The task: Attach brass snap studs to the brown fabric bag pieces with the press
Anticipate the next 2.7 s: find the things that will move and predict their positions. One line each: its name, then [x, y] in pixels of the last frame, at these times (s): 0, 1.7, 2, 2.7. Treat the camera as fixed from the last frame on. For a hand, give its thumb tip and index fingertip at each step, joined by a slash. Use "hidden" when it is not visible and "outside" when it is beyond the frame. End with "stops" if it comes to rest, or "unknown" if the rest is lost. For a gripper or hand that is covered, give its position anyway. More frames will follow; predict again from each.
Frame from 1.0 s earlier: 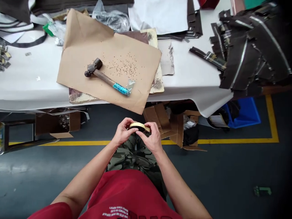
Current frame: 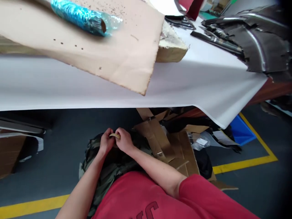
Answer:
black plastic tape hub: [113, 139] [129, 135] [126, 135] [127, 133]
thin, nearly empty tape roll: [115, 136] hidden [158, 112] [141, 125]
left hand: [117, 137]/[113, 135] [130, 131]/[127, 135] [127, 133]/[125, 133] [127, 132]/[125, 128]

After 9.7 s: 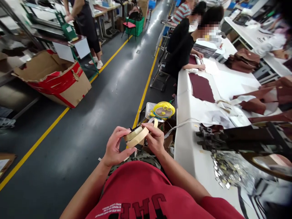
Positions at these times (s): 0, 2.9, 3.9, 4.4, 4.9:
black plastic tape hub: [130, 135] [230, 174] [155, 129] [120, 93] [119, 56]
thin, nearly empty tape roll: [154, 123] outside hidden hidden hidden
full cream tape roll: [137, 137] outside [154, 129] [120, 93] [119, 56]
left hand: [134, 149]/[131, 133] [238, 170]/[219, 164] [155, 129]/[153, 124] [118, 90]/[118, 88] [117, 54]/[117, 56]
right hand: [143, 132]/[141, 125] outside [164, 130]/[162, 123] [126, 89]/[123, 94] [123, 50]/[122, 57]

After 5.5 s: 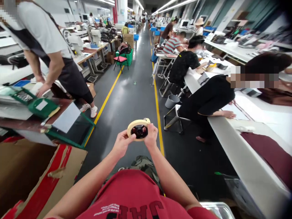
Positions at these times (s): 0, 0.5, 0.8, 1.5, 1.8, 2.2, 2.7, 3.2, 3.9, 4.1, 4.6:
black plastic tape hub: [139, 131] [135, 75] [125, 78] [145, 65] [146, 57] [134, 46] [125, 43] [117, 42] [109, 39] [106, 38] [101, 36]
thin, nearly empty tape roll: [147, 121] [140, 68] [139, 76] [171, 74] hidden hidden hidden hidden hidden hidden hidden
full cream tape roll: [139, 130] [135, 75] [125, 78] [145, 65] [146, 57] [135, 46] [125, 43] [117, 42] [109, 39] [106, 38] [101, 36]
left hand: [136, 135]/[137, 131] [133, 75]/[134, 76] [125, 76]/[124, 79] [145, 62]/[144, 65] [145, 55]/[145, 57] [134, 45]/[133, 46] [124, 41]/[124, 43] [117, 40]/[117, 42] [109, 37]/[109, 39] [107, 37]/[106, 39] [103, 36]/[99, 36]
right hand: [150, 124]/[145, 132] [139, 71]/[136, 72] [138, 78]/[136, 77] [169, 73]/[171, 75] [154, 62]/[153, 64] [136, 46]/[135, 46] [126, 42]/[126, 43] [118, 40]/[119, 41] [110, 37]/[110, 39] [107, 37]/[108, 38] [102, 35]/[101, 35]

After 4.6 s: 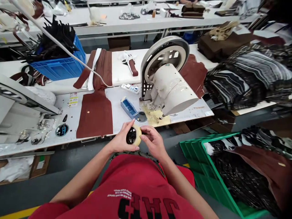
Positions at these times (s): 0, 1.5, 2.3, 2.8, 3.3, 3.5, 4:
black plastic tape hub: [131, 136] [134, 110] [133, 101] hidden hidden hidden hidden
full cream tape roll: [134, 136] [135, 114] [132, 105] [128, 104] stops
left hand: [139, 150]/[135, 119] [138, 118]/[138, 104] [131, 105]/[135, 104] [131, 103]/[131, 104] [130, 103]/[132, 103] [130, 105]/[133, 101] [129, 110]/[129, 96]
right hand: [142, 135]/[140, 130] [142, 109]/[141, 109] [139, 107]/[138, 110] [133, 107]/[134, 106] [134, 108]/[134, 107] [134, 107]/[135, 107] [138, 112]/[140, 113]

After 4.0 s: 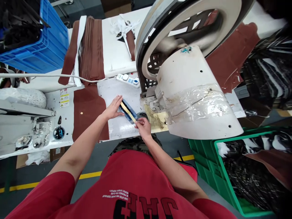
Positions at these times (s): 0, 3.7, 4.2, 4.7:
brown fabric bag piece with white lining: hidden [203, 178] [192, 169] [175, 151]
left hand: [125, 115]/[124, 98] [169, 149]/[177, 140] [164, 160]/[153, 148] [169, 145]/[168, 139]
right hand: [135, 121]/[139, 120] [249, 218]/[240, 216] [223, 188]/[215, 185] [206, 99]/[205, 96]

